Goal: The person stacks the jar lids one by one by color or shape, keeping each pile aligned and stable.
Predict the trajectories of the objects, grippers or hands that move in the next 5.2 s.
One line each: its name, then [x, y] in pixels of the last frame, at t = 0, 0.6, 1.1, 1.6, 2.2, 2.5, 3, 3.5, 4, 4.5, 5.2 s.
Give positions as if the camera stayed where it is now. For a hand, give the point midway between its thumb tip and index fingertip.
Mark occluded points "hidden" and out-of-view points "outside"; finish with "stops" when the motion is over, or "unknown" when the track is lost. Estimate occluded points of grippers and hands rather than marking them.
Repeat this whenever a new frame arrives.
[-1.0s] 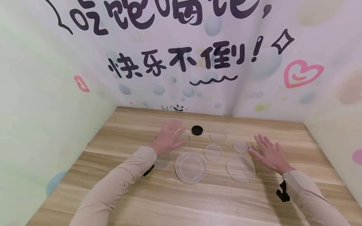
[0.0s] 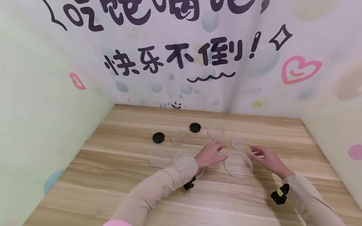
large clear lid: [238, 165] [238, 165] [238, 165] [239, 166] [240, 167] [242, 168] [243, 163] [233, 154] [218, 149] [206, 149] [191, 158]
left hand: [226, 151] [230, 156] [228, 155] [224, 160] [226, 163] [228, 163] [231, 154] [222, 144] [209, 139] [196, 140] [183, 149]
right hand: [249, 150] [247, 157] [245, 159] [246, 159] [246, 159] [247, 159] [250, 154] [241, 147] [229, 142] [215, 142] [201, 149]

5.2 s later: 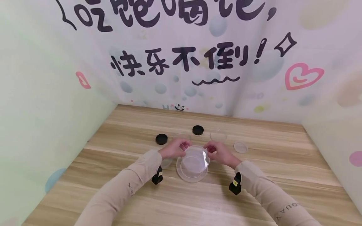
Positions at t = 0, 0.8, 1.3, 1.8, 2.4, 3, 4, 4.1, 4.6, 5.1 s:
large clear lid: [195, 159] [192, 165] stops
left hand: [187, 150] [184, 155] [184, 156] [184, 156] [185, 156] [182, 146] [176, 132] [177, 132] [178, 136] [180, 139]
right hand: [205, 151] [202, 157] [202, 158] [201, 158] [201, 157] [201, 154] [191, 131] [190, 131] [191, 137] [193, 138]

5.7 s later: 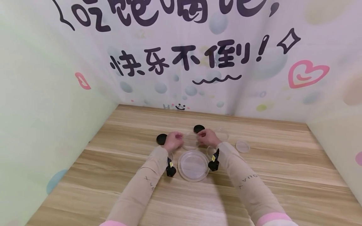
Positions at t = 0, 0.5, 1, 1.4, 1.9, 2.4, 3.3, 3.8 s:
medium clear lid: [191, 142] [192, 137] [198, 139] [197, 148] [195, 158] [193, 162] stops
left hand: [183, 139] [184, 134] [190, 135] [190, 143] [188, 151] [187, 156] stops
right hand: [198, 137] [200, 133] [204, 135] [204, 143] [202, 152] [201, 156] stops

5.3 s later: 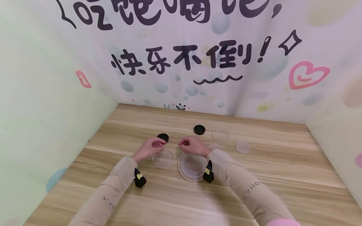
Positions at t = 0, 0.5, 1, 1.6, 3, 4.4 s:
medium-large clear lid: [163, 159] [163, 159] [163, 158] [163, 158] [174, 151] [194, 162]
left hand: [164, 146] [155, 148] [155, 150] [156, 151] [168, 143] [187, 153]
right hand: [179, 146] [172, 143] [168, 148] [169, 149] [179, 142] [201, 153]

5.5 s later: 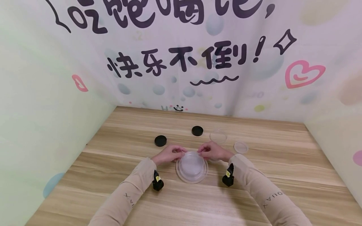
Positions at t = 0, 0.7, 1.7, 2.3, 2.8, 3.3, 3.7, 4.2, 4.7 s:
smaller clear lid: [218, 136] [218, 136] [218, 136] [218, 137] [215, 138] [213, 140] [213, 141] [213, 140] [210, 136]
left hand: [185, 153] [189, 143] [212, 130] [212, 134] [209, 135] [208, 137] [207, 139] [206, 136] [202, 132]
right hand: [199, 154] [212, 145] [226, 127] [223, 131] [222, 134] [221, 137] [220, 138] [220, 135] [217, 130]

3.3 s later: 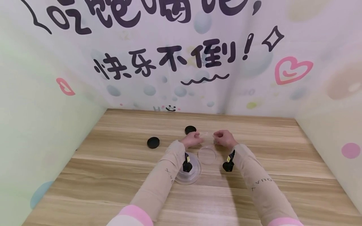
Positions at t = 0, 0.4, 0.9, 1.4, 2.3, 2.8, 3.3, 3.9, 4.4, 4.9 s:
smaller clear lid: [206, 139] [206, 140] [206, 139] [203, 135] [193, 145] [189, 153] [186, 161] [186, 163] stops
left hand: [202, 136] [201, 138] [200, 135] [196, 131] [186, 141] [182, 149] [180, 153] stops
right hand: [214, 137] [213, 137] [212, 134] [209, 130] [201, 139] [196, 148] [193, 154] stops

